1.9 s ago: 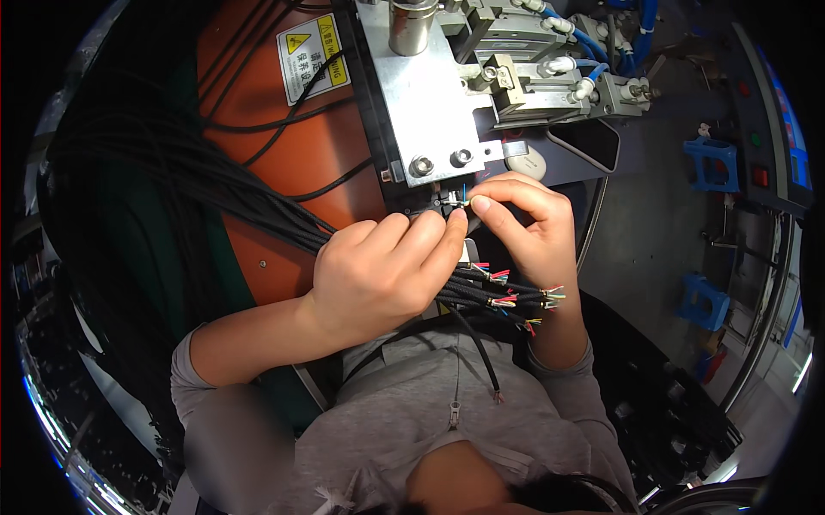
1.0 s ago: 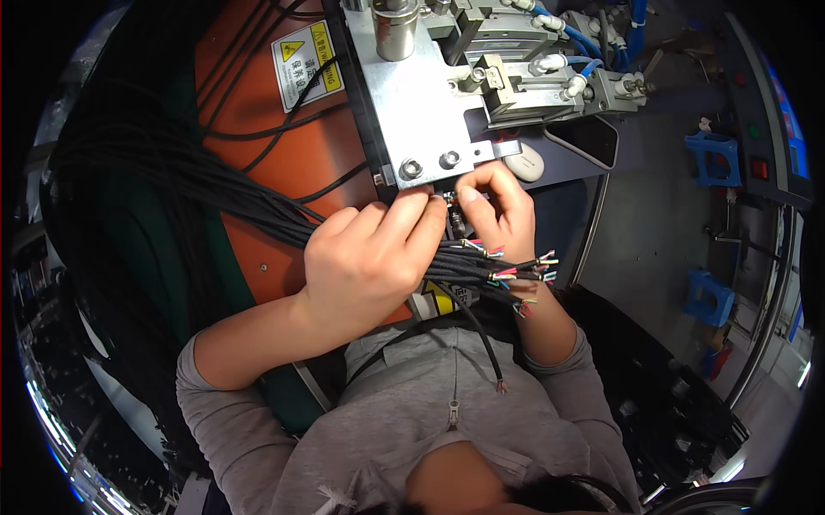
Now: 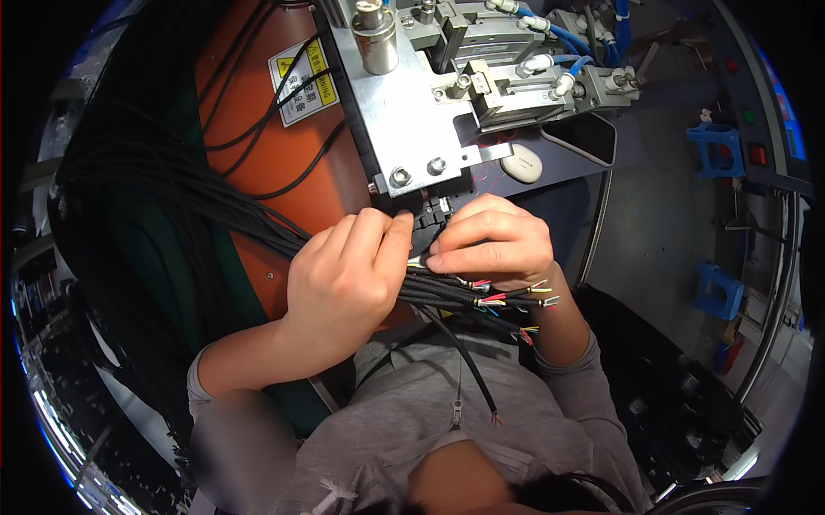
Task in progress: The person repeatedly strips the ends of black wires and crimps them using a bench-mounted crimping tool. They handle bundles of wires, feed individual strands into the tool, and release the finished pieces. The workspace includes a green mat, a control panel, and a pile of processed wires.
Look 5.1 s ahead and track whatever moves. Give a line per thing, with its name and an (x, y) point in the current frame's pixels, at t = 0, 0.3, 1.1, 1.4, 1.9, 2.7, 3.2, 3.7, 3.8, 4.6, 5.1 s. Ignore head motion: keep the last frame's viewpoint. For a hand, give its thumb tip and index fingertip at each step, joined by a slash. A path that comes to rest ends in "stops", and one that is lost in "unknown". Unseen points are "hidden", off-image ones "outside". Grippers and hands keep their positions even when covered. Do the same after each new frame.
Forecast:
black cable with colored wires: (419, 263) (476, 241) (448, 242) (442, 235) (456, 227) (438, 205) (431, 206) (343, 213) (343, 208) hidden hidden
left hand: (392, 245)/(400, 222) (428, 266)/(438, 225) (436, 250)/(430, 234) (430, 245)/(422, 238) (424, 258)/(443, 223) (416, 234)/(440, 207) (399, 238)/(404, 223) (384, 249)/(396, 209) (384, 252)/(402, 203) (429, 252)/(420, 229) (417, 246)/(426, 229)
right hand: (448, 281)/(433, 259) (470, 250)/(480, 233) (447, 251)/(469, 220) (445, 238)/(454, 218) (464, 235)/(476, 226) (461, 198)/(462, 200) (447, 195)/(456, 197) (415, 284)/(393, 266) (417, 276)/(401, 256) (438, 228)/(457, 210) (453, 229)/(471, 218)

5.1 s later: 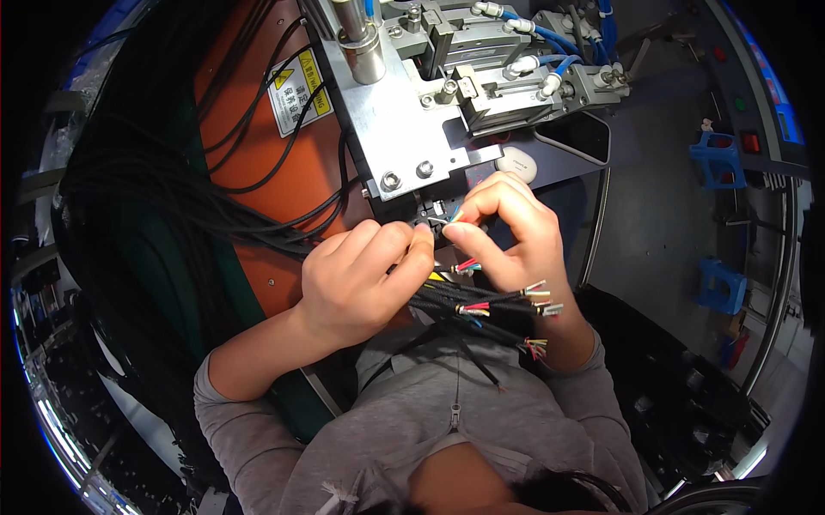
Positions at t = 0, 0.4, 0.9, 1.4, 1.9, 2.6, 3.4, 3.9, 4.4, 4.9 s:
bundle of black cables: (267, 233) (275, 239) (278, 242) (268, 232) (254, 233) (256, 221) (273, 238) (280, 249) (275, 238) (272, 243)
black cable with colored wires: (434, 224) (446, 217) (433, 210) (429, 204) (339, 215) hidden hidden hidden hidden hidden
black cable with colored wires: hidden hidden hidden hidden (422, 262) (428, 236) (456, 220) (437, 211) (429, 206) (356, 224)
left hand: (413, 250)/(421, 232) (417, 254)/(445, 225) (410, 240)/(437, 213) (415, 238)/(427, 213) (382, 250)/(392, 219) (412, 255)/(414, 229) (416, 253)/(446, 223) (408, 246)/(437, 211) (413, 235)/(423, 213) (392, 247)/(403, 226)
right hand: (447, 231)/(465, 220) (460, 211)/(464, 208) (456, 204)/(461, 204) (445, 202)/(449, 193) (458, 266)/(455, 250) (427, 238)/(441, 216) (462, 221)/(467, 217) (455, 209)/(463, 212) (445, 204)/(450, 195) (471, 240)/(475, 220)

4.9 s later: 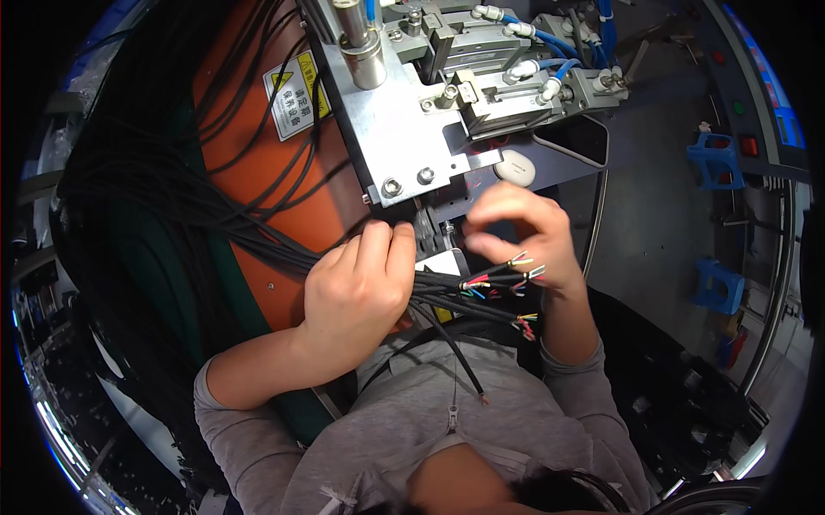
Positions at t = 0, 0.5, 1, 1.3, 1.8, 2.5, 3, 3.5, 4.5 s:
black cable with colored wires: hidden (465, 248) (443, 223) (439, 240) (435, 241) (426, 231) (446, 220) (434, 214) (424, 215)
left hand: (390, 251)/(401, 230) (417, 268)/(440, 240) (410, 275)/(436, 253) (416, 267)/(424, 235) (420, 256)/(417, 250) (416, 250)/(410, 250) (413, 260)/(443, 226) (407, 242)/(439, 212) (391, 255)/(396, 232)
right hand: (470, 243)/(474, 224) (483, 237)/(490, 223) (488, 211)/(493, 200) (447, 244)/(459, 216) (435, 239)/(447, 229) (427, 231)/(449, 227) (457, 215)/(461, 205) (450, 208)/(458, 207) (456, 211)/(460, 197)

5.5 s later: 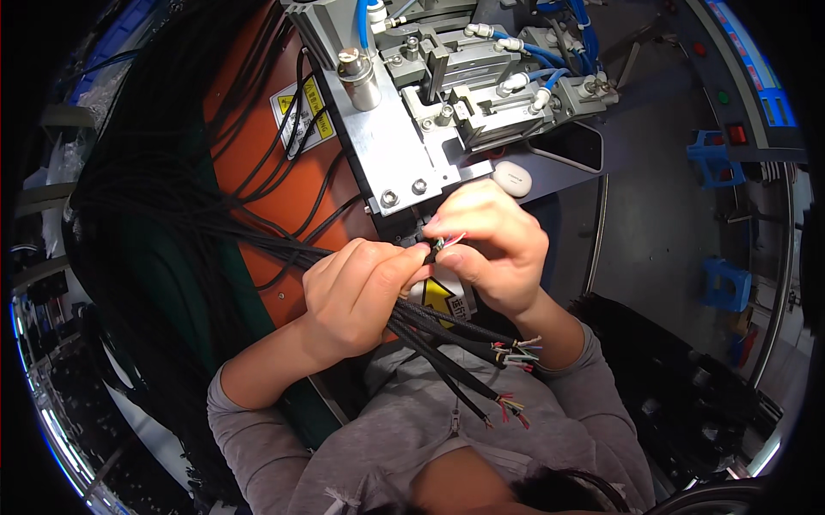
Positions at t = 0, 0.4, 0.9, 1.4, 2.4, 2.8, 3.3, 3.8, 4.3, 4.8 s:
bundle of black cables: (273, 245) (276, 246) (289, 258) (290, 268) (286, 263) (287, 263) (287, 263) (286, 264) (290, 271) (306, 275)
black cable with colored wires: (432, 254) (431, 245) (454, 239) (435, 226) (430, 221) (433, 224) (429, 219) (432, 222) (424, 231) (424, 232)
left hand: (424, 267)/(417, 245) (426, 264)/(417, 252) (417, 262)/(442, 238) (412, 265)/(428, 230) (410, 259)/(427, 229) (410, 258)/(427, 230) (412, 257)/(429, 228) (397, 260)/(417, 233) (394, 270)/(401, 245) (401, 264)/(402, 247)
right hand: (428, 256)/(434, 237) (436, 246)/(447, 228) (462, 240)/(465, 229) (453, 226)/(460, 225) (445, 217)/(448, 208) (450, 215)/(456, 211) (446, 220)/(450, 213) (452, 215)/(458, 213) (475, 204)/(475, 195) (461, 216)/(459, 209)

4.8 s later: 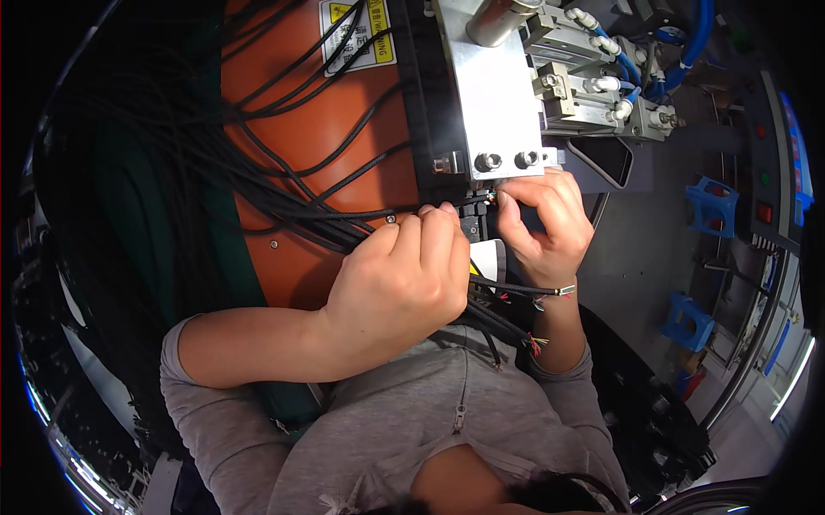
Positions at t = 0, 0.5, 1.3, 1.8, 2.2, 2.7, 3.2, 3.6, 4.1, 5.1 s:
bundle of black cables: (309, 223) (310, 223) (297, 215) (309, 202) (294, 199) (301, 205) (297, 213) (298, 210) (301, 215) (297, 227)
black cable with colored wires: (462, 202) (461, 200) (383, 206) hidden hidden hidden hidden hidden hidden hidden
black cable with colored wires: hidden hidden hidden (557, 268) (534, 267) (529, 253) (516, 231) (504, 226) (518, 232) (489, 199)
left hand: (428, 232)/(435, 213) (427, 231)/(435, 211) (422, 225)/(418, 225) (477, 270)/(496, 248) (466, 273)/(486, 239) (467, 260)/(485, 244) (451, 250)/(478, 230) (450, 243)/(472, 219) (453, 242)/(483, 220) (440, 228)/(479, 204)
right hand: (503, 195)/(507, 188) (500, 196)/(508, 194) (514, 241)/(522, 216) (536, 263)/(553, 252) (504, 270)/(528, 243) (508, 251)/(521, 235) (497, 228)/(524, 222) (490, 214)/(513, 214) (508, 228)/(508, 229) (493, 199)/(498, 198)

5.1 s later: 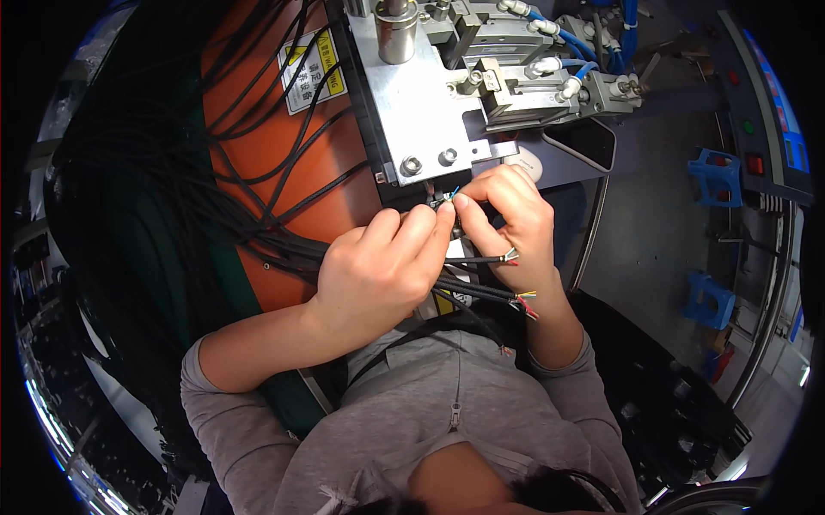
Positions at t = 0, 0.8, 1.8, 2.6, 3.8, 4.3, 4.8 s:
bundle of black cables: (284, 250) (279, 242) (266, 229) (276, 250) (275, 250) (277, 248) (279, 254)
black cable with colored wires: (443, 202) (439, 198) (359, 197) stops
black cable with colored wires: hidden hidden (495, 243) (479, 235) (460, 228) (469, 224) (442, 204)
left hand: (414, 237)/(445, 209) (417, 230)/(441, 201) (422, 261)/(447, 228) (439, 259)/(451, 226) (426, 251)/(444, 231) (427, 249)/(455, 224) (406, 232)/(446, 206)
right hand: (462, 202)/(467, 200) (460, 193)/(459, 202) (539, 243)/(547, 225) (482, 243)/(497, 217) (469, 236)/(490, 225) (476, 230)/(483, 226) (462, 204)/(469, 207)

